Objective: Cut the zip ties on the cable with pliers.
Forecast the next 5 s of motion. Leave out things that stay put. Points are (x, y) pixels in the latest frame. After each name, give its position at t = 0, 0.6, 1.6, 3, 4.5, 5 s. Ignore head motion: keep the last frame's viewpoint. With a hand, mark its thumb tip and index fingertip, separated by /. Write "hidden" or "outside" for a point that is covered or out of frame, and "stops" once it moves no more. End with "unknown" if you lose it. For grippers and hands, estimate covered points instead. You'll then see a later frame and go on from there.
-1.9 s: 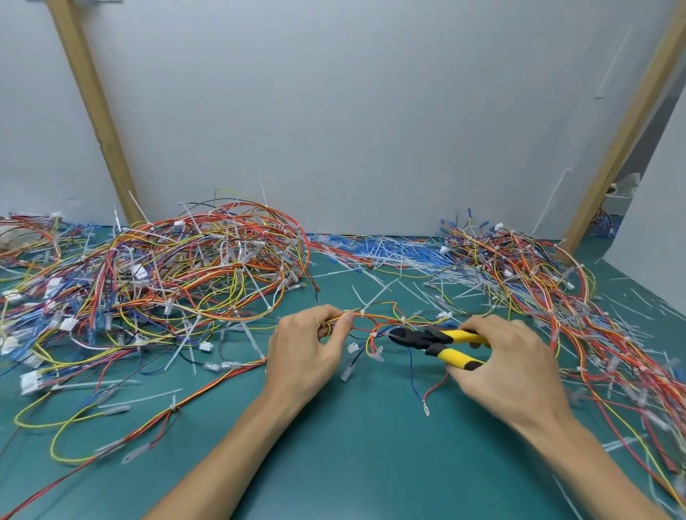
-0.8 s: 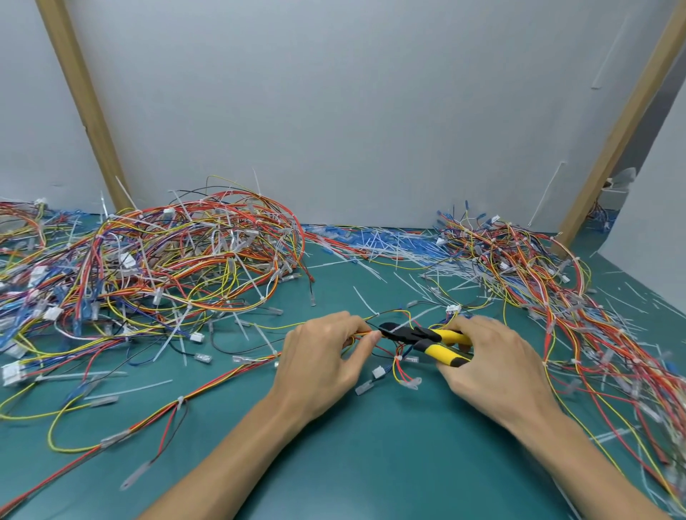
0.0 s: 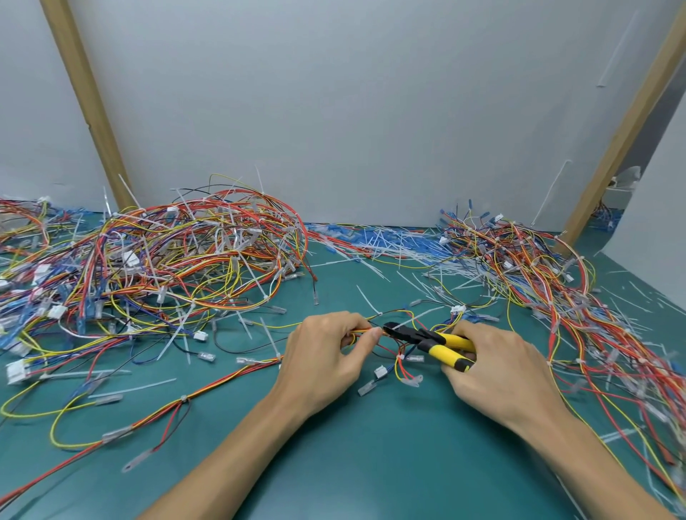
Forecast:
yellow and black pliers: (431, 343) (430, 348) (423, 341) (450, 328) (437, 333) (432, 343)
multicolored cable harness with zip ties: (354, 337) (354, 336) (365, 332) (376, 329) (367, 332) (371, 341)
left hand: (377, 325)/(370, 340) (377, 327)/(369, 344) (395, 352)/(389, 327) (392, 323)/(387, 338) (382, 335)/(373, 341) (385, 339)/(374, 340)
right hand: (441, 358)/(453, 348) (461, 367)/(477, 372) (416, 358)/(425, 355) (427, 346)/(451, 358) (447, 355)/(457, 328) (445, 361)/(451, 345)

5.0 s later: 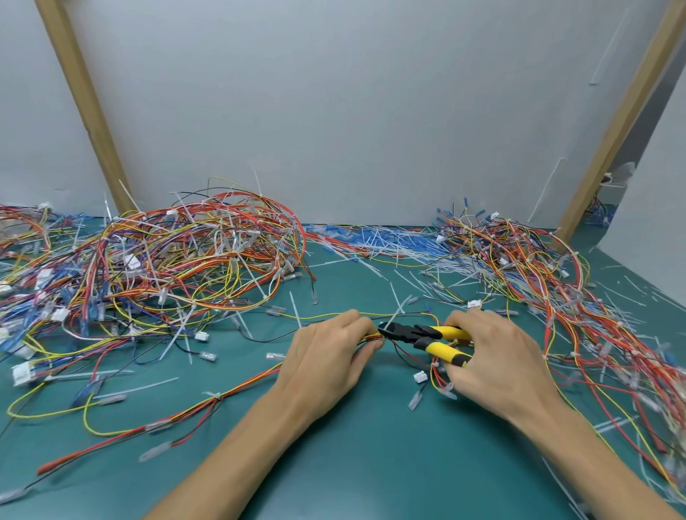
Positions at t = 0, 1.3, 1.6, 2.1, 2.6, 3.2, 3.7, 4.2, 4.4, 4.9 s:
yellow and black pliers: (429, 339) (424, 352) (425, 352) (426, 352) (424, 332) (465, 308) (470, 305) (444, 321) (432, 329) (425, 339)
multicolored cable harness with zip ties: (369, 338) (359, 349) (361, 349) (361, 347) (382, 342) (391, 316) (390, 309) (383, 296) stops
left hand: (382, 335)/(371, 337) (385, 346)/(379, 347) (385, 346)/(379, 349) (386, 345)/(382, 345) (398, 356)/(390, 339) (325, 288)/(321, 287) (345, 306)/(321, 302) (348, 291)/(354, 310) (343, 289)/(356, 308) (352, 289)/(361, 314)
right hand: (441, 356)/(447, 341) (453, 376)/(461, 364) (452, 377)/(458, 365) (452, 375)/(461, 365) (405, 346)/(434, 350) (436, 320)/(464, 338) (442, 318)/(467, 336) (434, 332)/(457, 343) (436, 343)/(452, 341) (431, 358)/(444, 343)

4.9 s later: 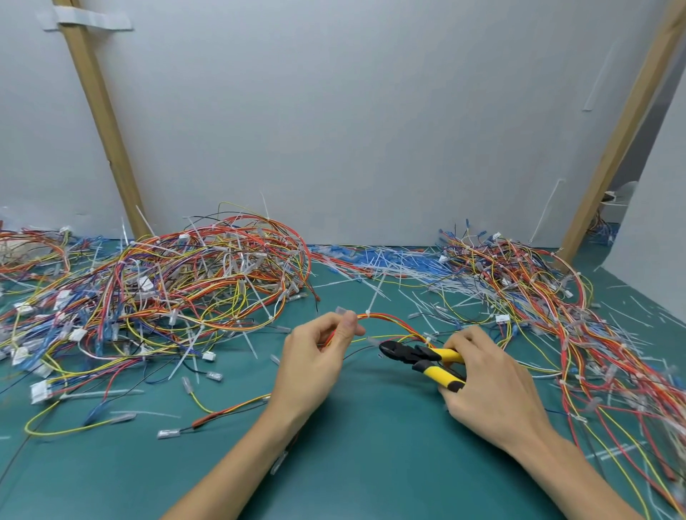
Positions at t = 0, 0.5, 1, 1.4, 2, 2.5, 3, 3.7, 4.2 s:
yellow and black pliers: (427, 360) (433, 349) (432, 348) (430, 354) (426, 371) (425, 372) (427, 372) (432, 362) (440, 343)
multicolored cable harness with zip ties: (384, 317) (384, 322) (379, 340) (377, 347) (375, 358) (375, 360) (376, 361) (376, 345) (398, 344)
left hand: (353, 311)/(363, 336) (362, 328)/(354, 340) (376, 343)/(358, 355) (374, 348)/(357, 358) (365, 341)/(354, 376) (367, 344)/(355, 377) (367, 344)/(355, 379) (364, 337)/(360, 372) (377, 349)/(398, 363)
right hand: (433, 380)/(445, 364) (445, 373)/(455, 348) (442, 371)/(453, 345) (434, 371)/(456, 364) (440, 387)/(452, 383) (447, 390)/(463, 388) (451, 391)/(463, 386) (446, 383)/(464, 375) (421, 353)/(438, 335)

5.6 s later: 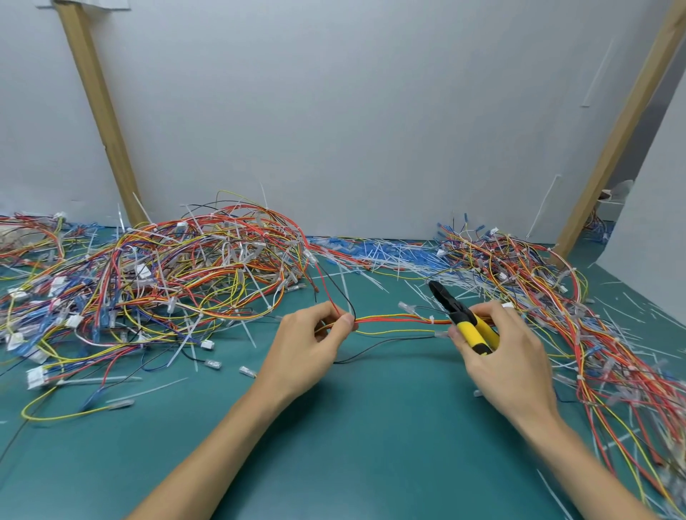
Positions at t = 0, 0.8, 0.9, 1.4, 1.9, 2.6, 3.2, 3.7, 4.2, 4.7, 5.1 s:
yellow and black pliers: (464, 321) (449, 328) (445, 331) (468, 293) (379, 303) (380, 309) (375, 315) (449, 263) (519, 318) (521, 326) (506, 329)
multicolored cable harness with zip ties: (397, 318) (388, 309) (387, 310) (407, 309) (371, 317) (370, 323) (379, 328) (411, 345) (411, 337) (411, 337) (411, 344)
left hand: (350, 313)/(353, 331) (349, 299)/(347, 304) (344, 302)/(344, 304) (336, 306)/(333, 328) (330, 300)/(315, 340) (330, 304)/(316, 346) (330, 305)/(317, 344) (304, 318)/(277, 336) (295, 303)/(295, 297) (418, 299)/(411, 296) (442, 326)/(431, 319)
right hand: (448, 329)/(467, 321) (433, 337)/(449, 334) (429, 341)/(444, 334) (458, 315)/(469, 293) (401, 316)/(389, 292) (405, 319)/(390, 300) (411, 317)/(414, 312) (451, 285)/(448, 283) (493, 329)/(485, 323) (499, 330)/(491, 332) (485, 342)/(474, 340)

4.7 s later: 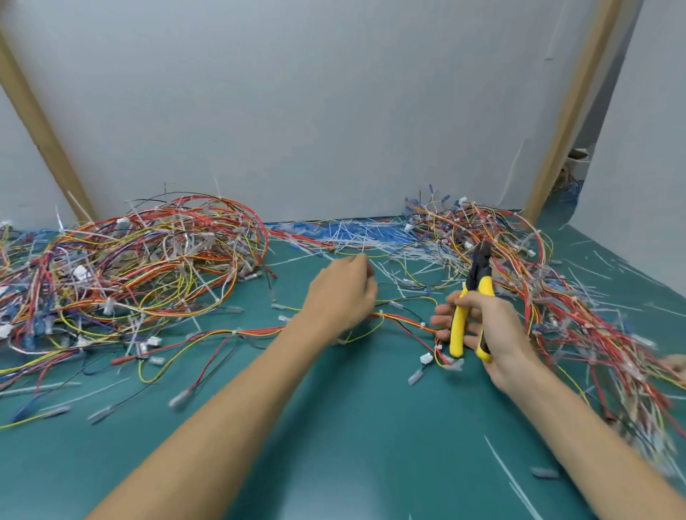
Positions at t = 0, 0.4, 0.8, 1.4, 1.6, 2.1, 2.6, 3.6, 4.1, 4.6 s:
yellow and black pliers: (475, 294) (473, 292) (469, 291) (464, 287) (463, 289) (442, 288) (373, 303) (287, 294) (292, 310) (301, 311)
multicolored cable harness with zip ties: (381, 315) (378, 322) (344, 312) (345, 368) (349, 366) (351, 362) (357, 358) (336, 357) (339, 359) (341, 361)
left hand: (371, 275)/(366, 273) (401, 301)/(391, 295) (353, 270)/(366, 275) (349, 258)/(336, 254) (339, 301)/(337, 290) (314, 311)/(317, 315) (314, 314)/(312, 320) (285, 296)/(286, 303) (284, 303)/(286, 311) (301, 313)/(301, 314)
right hand: (454, 300)/(446, 303) (438, 313)/(427, 313) (429, 322)/(408, 310) (429, 302)/(416, 287) (428, 308)/(416, 288) (439, 313)/(421, 302) (419, 337)/(414, 308) (365, 313)/(358, 295) (369, 330)/(366, 320) (370, 334)/(368, 326)

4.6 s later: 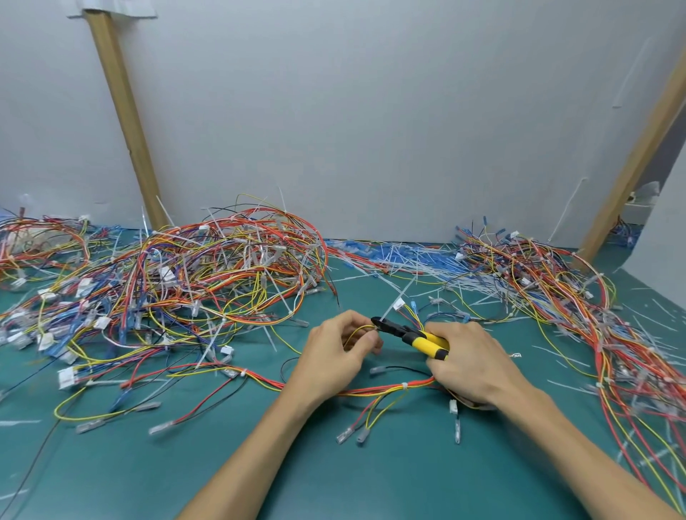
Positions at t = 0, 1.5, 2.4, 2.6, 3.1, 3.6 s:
yellow and black pliers: (414, 338) (489, 311) (535, 320) stops
multicolored cable harness with zip ties: (402, 386) (403, 383) (424, 373) (431, 364) (428, 320) (446, 330)
left hand: (374, 334)/(375, 335) (389, 343)/(393, 319) (442, 379)/(425, 377) (447, 365)/(433, 370) (412, 334)/(411, 340) (436, 330)/(472, 357)
right hand: (438, 362)/(437, 354) (472, 318)/(510, 313) (433, 320)/(432, 338) (447, 304)/(439, 318) (478, 257)/(476, 260) (448, 225)/(434, 222)

